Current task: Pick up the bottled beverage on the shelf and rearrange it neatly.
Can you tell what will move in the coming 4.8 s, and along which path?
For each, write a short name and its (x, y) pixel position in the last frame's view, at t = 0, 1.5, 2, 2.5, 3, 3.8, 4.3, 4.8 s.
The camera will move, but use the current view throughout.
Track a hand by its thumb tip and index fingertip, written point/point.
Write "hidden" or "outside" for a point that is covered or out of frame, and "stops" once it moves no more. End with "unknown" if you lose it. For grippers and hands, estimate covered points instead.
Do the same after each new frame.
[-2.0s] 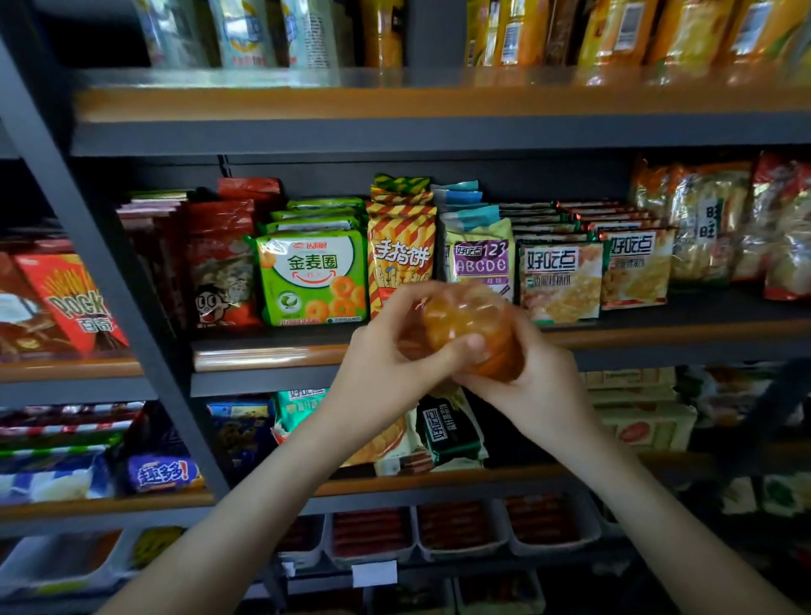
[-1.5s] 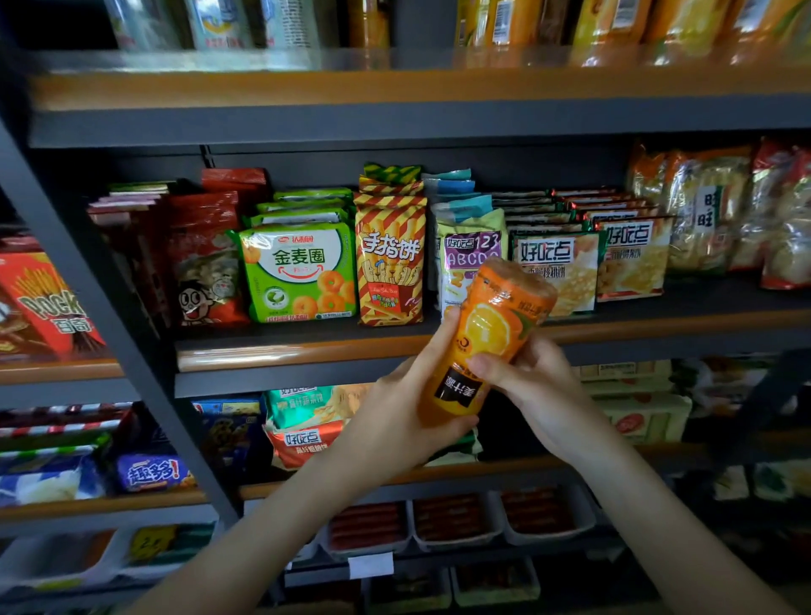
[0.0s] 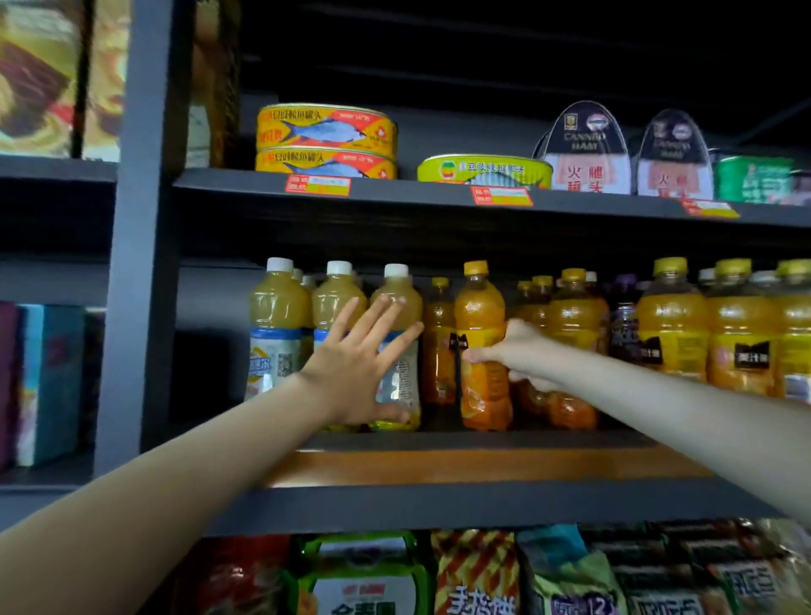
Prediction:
orange juice bottle with yellow cap: (483, 345) (457, 337) (457, 337) (457, 337) (457, 337) (457, 337) hidden hidden
orange juice bottle with yellow cap: (672, 336) (672, 336) (653, 349) (513, 347) (456, 347) stops
orange juice bottle with yellow cap: (741, 340) (741, 340) (741, 340) (741, 340) (741, 340) (721, 351) (668, 350) (509, 349)
left hand: (417, 410)/(407, 319) (529, 386)/(522, 330) (613, 385)/(599, 347) (430, 374)/(423, 323) (450, 380)/(452, 313) (630, 385)/(624, 341) (509, 397)/(510, 345) (462, 404)/(470, 315)
right hand: (452, 355)/(476, 338) (582, 323)/(603, 261) (635, 351)/(678, 272) (497, 352)/(529, 274) (443, 356)/(473, 283) (697, 373)/(750, 289) (652, 374)/(699, 279) (494, 373)/(515, 289)

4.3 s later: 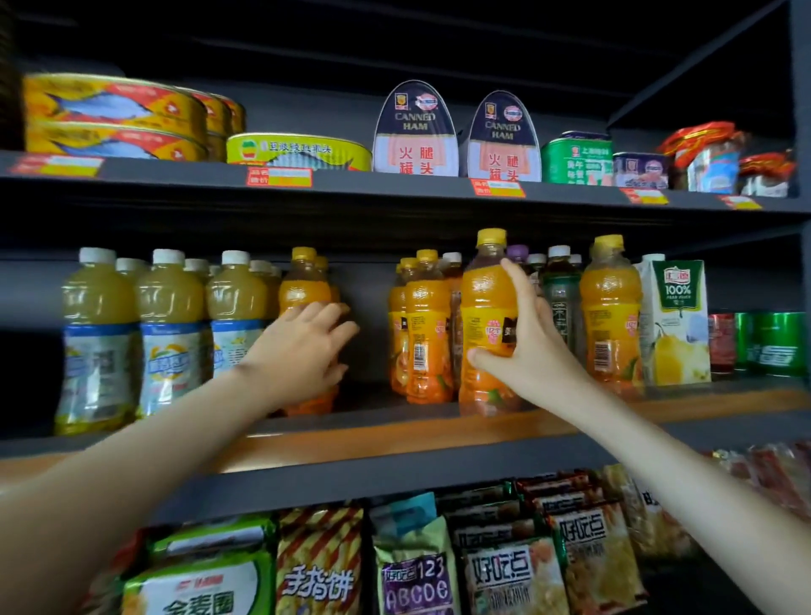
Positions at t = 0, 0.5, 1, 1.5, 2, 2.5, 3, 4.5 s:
orange juice bottle with yellow cap: (492, 325) (357, 331) (354, 330) (356, 327) (358, 321) (358, 321) (358, 321) hidden
orange juice bottle with yellow cap: (612, 318) (612, 318) (612, 318) (612, 318) (612, 318) (609, 319) (476, 324) (362, 321)
left hand: (347, 379)/(354, 328) (308, 389)/(313, 300) (313, 387)/(322, 291) (314, 388)/(325, 296) (335, 375)/(332, 316) (437, 349)/(432, 311) (301, 387)/(304, 302) (291, 409)/(300, 320)
right hand: (468, 348)/(501, 256) (342, 356)/(360, 272) (352, 378)/(344, 280) (369, 362)/(348, 286) (401, 303)/(400, 246) (582, 341)/(617, 263) (452, 353)/(487, 258) (409, 338)/(402, 249)

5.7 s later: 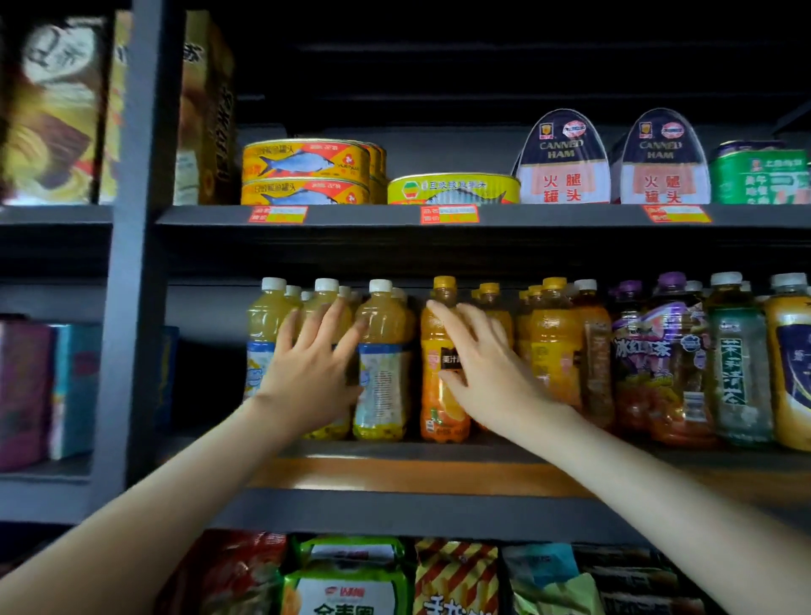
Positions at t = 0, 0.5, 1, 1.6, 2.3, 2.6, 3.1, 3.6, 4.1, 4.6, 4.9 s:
pale yellow drink bottle with white cap and blue-white label: (381, 361) (382, 361) (389, 353) (682, 595) hidden hidden hidden hidden hidden hidden hidden
left hand: (347, 407)/(342, 332) (337, 392)/(331, 317) (359, 379)/(352, 319) outside/(563, 613) unknown
right hand: (439, 363)/(430, 289) (356, 352)/(370, 283) (369, 369)/(334, 304) (687, 599)/outside unknown

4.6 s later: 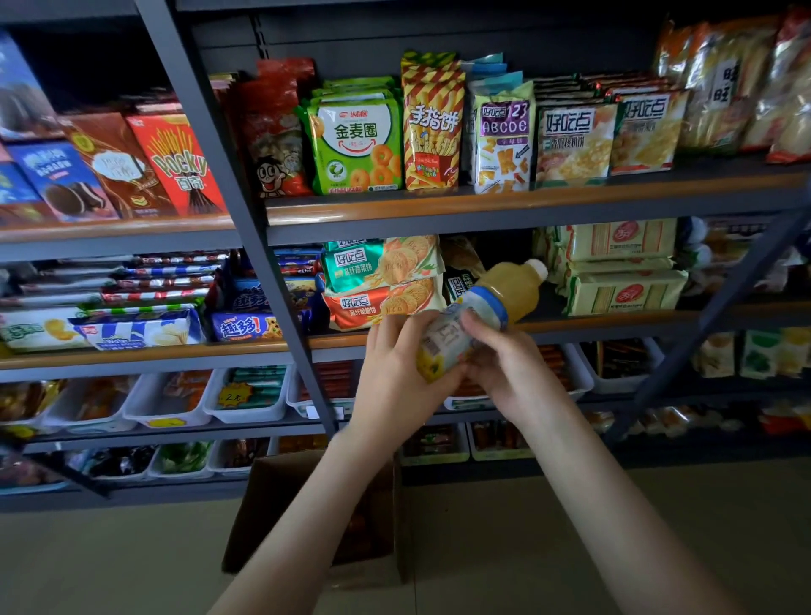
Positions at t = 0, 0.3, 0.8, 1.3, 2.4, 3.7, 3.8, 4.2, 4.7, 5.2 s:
pale yellow drink bottle with white cap and blue-white label: (475, 320) (491, 277) outside outside outside stops
pale yellow drink bottle with white cap and blue-white label: outside outside outside outside outside outside outside (532, 99) (506, 294) (497, 341)
left hand: (462, 367)/(435, 313) (504, 313)/(494, 223) (525, 60)/(527, 20) outside outside outside outside (495, 122)/(497, 92) (488, 296)/(476, 294) (465, 364)/(461, 349)
right hand: (461, 314)/(448, 315) (512, 263)/(488, 269) outside outside outside outside outside (534, 68)/outside (518, 271)/(556, 218) (515, 320)/(543, 273)

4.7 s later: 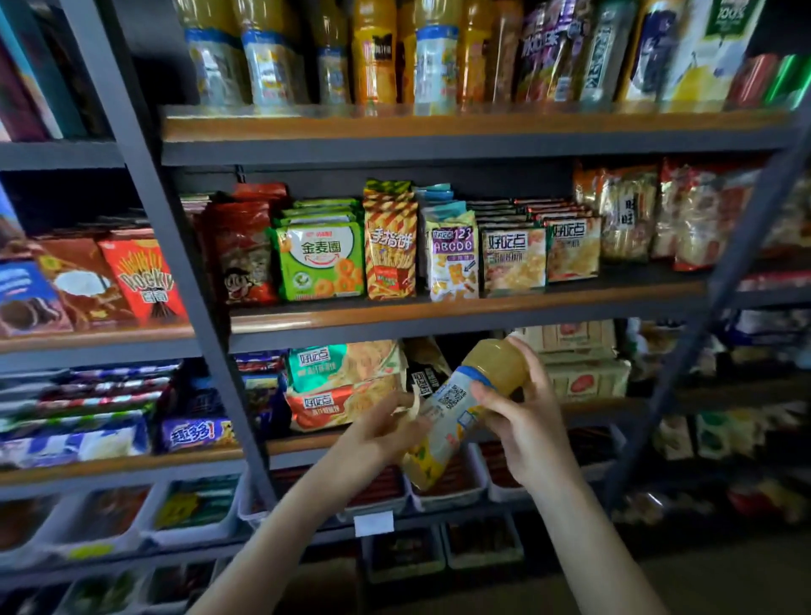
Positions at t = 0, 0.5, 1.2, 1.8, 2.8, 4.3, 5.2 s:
pale yellow drink bottle with white cap and blue-white label: (461, 403) (456, 451) (366, 502) (239, 577) outside hidden hidden
left hand: (440, 416)/(430, 411) (422, 486)/(418, 468) (316, 549)/(311, 555) (168, 608)/outside outside (329, 111)/(317, 63) (294, 99)/outside
right hand: (468, 387)/(498, 336) (469, 435)/(493, 382) (371, 486)/(385, 428) (242, 553)/(263, 509) outside (403, 94)/(390, 28) (316, 58)/outside

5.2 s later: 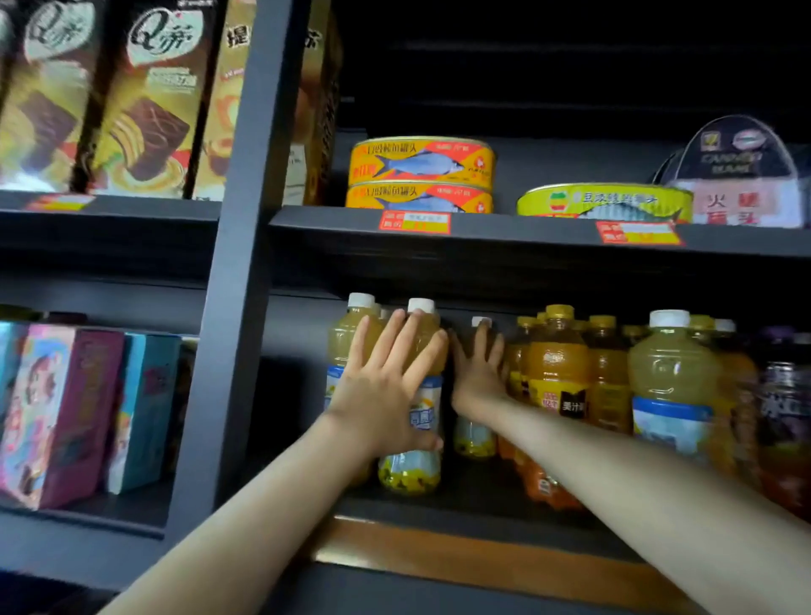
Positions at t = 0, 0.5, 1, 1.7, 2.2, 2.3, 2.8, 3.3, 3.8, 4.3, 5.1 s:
pale yellow drink bottle with white cap and blue-white label: (478, 389) (477, 389) (521, 399) hidden hidden hidden hidden hidden hidden hidden (596, 415)
left hand: (437, 449)/(429, 331) (446, 428)/(442, 319) (487, 438)/(456, 318) unknown
right hand: (460, 381)/(453, 323) (472, 373)/(456, 326) (502, 404)/(485, 330) unknown

